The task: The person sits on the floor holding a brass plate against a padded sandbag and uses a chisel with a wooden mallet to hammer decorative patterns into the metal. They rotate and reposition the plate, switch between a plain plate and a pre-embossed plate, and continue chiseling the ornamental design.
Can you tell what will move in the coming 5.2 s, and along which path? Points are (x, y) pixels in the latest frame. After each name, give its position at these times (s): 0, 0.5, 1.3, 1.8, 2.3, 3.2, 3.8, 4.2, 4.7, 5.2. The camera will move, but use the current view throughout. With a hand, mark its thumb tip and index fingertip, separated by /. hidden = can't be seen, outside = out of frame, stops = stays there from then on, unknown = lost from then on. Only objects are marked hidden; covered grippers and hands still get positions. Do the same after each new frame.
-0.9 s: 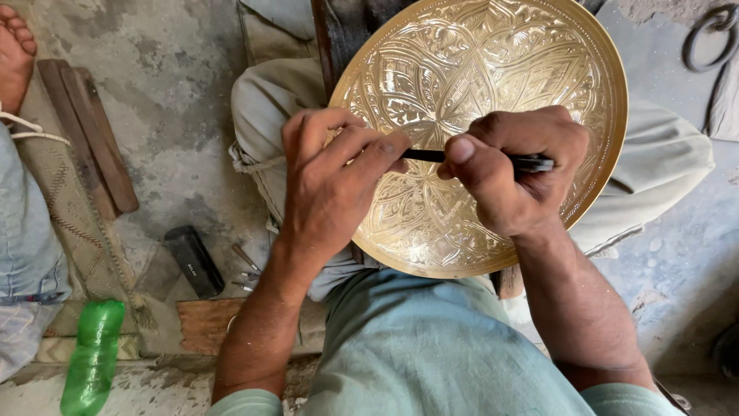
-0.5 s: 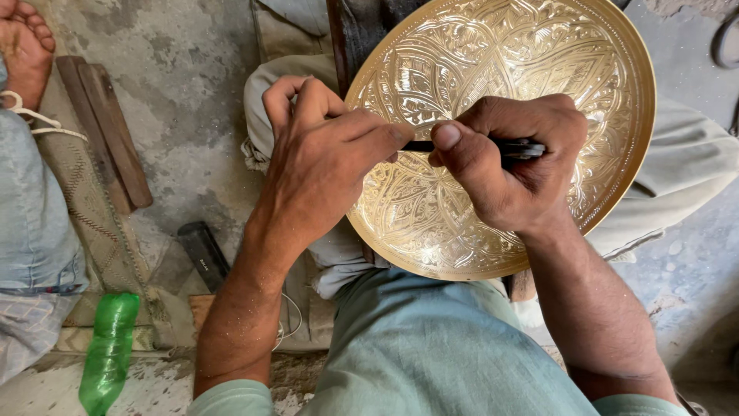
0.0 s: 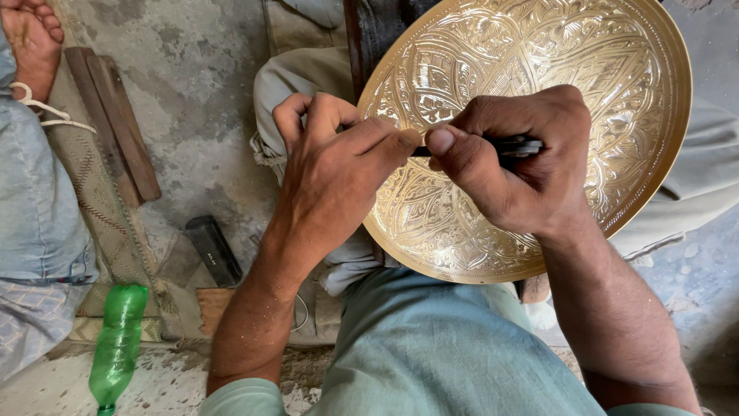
engraved brass plate: (522, 132) (524, 133) (519, 131) (508, 134) stops
dark pointed metal engraving tool: (473, 148) (467, 147) (485, 168) (491, 178) (454, 175) (491, 181) (514, 199) (506, 206) (474, 183) (474, 184)
left hand: (404, 155)/(415, 135) (398, 142)/(405, 120) (411, 169)/(420, 136) (397, 153)/(412, 128) (350, 176)/(342, 147) (426, 189)/(436, 152) (433, 190)/(449, 163) (435, 183)/(445, 155) (351, 177)/(332, 148) (368, 177)/(354, 150)
right hand: (441, 127)/(448, 158) (438, 121)/(443, 154) (490, 171)/(486, 189) (488, 207)/(529, 180) (498, 190)/(490, 165) (504, 211)/(513, 145) (533, 206)/(549, 171) (522, 202)/(506, 154) (507, 192)/(433, 164) (490, 186)/(463, 156)

